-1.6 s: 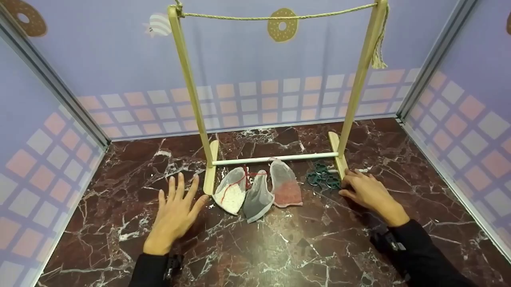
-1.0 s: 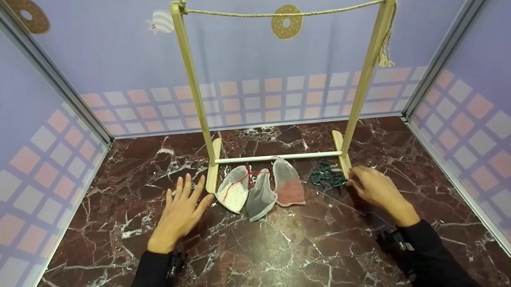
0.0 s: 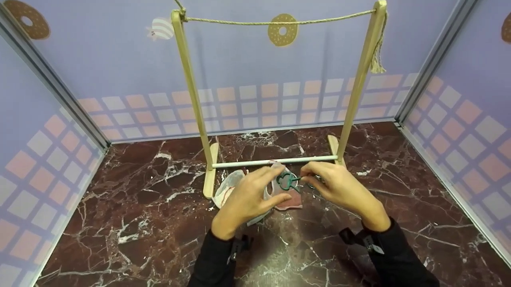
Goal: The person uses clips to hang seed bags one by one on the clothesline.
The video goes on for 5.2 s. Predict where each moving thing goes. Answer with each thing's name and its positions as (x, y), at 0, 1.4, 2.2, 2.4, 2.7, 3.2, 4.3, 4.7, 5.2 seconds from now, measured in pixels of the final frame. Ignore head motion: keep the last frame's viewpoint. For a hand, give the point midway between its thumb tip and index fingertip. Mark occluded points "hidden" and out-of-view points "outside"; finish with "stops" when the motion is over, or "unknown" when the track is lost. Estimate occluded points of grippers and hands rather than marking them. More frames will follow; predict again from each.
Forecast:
mesh bag of red seeds: (287, 195) (287, 195) (287, 195) (287, 195) (287, 195) (287, 195) (289, 180) (290, 179) (296, 180)
green plastic clip: hidden (284, 181) (289, 177) (297, 171) (304, 165) (308, 162) (306, 164) (306, 164) (312, 162)
left hand: (284, 178) (283, 180) (282, 175) (274, 166) (265, 158) (271, 166) (278, 168) (277, 169) (281, 166)

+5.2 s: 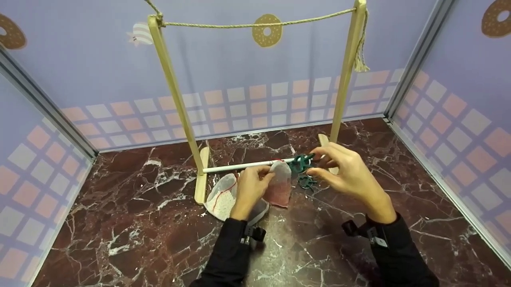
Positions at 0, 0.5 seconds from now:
mesh bag of red seeds: (279, 186) (284, 161)
green plastic clip: (301, 163) (320, 142)
left hand: (271, 168) (280, 147)
right hand: (307, 161) (325, 142)

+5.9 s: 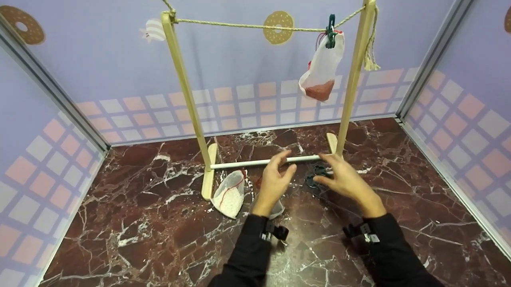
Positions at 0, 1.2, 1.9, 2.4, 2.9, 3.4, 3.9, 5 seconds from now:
green plastic clip: (313, 182) (313, 182) (312, 184) (306, 186) (302, 182) (298, 180) (295, 177) (296, 173)

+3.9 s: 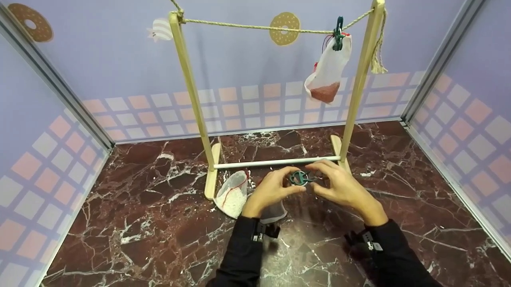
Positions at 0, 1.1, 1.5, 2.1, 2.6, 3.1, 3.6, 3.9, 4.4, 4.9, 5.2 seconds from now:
green plastic clip: (299, 179) (300, 175) (301, 173) stops
left hand: (300, 177) (300, 176) (299, 175) (299, 175) (295, 173) (288, 169) (280, 167) (277, 171) (276, 175) (272, 182) (270, 186)

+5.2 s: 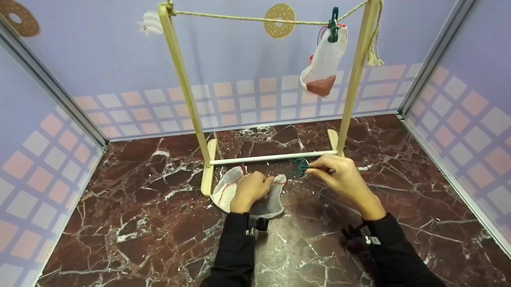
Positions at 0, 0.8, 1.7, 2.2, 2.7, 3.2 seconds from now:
mesh bag of black seeds: (270, 199) (270, 199) (269, 202) (269, 204) (272, 198) (272, 159)
green plastic clip: (300, 167) (300, 167) (301, 167) (302, 166) (307, 163) (309, 134)
left hand: (267, 181) (268, 186) (267, 187) (267, 189) (271, 180) (266, 147)
right hand: (306, 167) (305, 168) (306, 167) (306, 167) (312, 163) (317, 139)

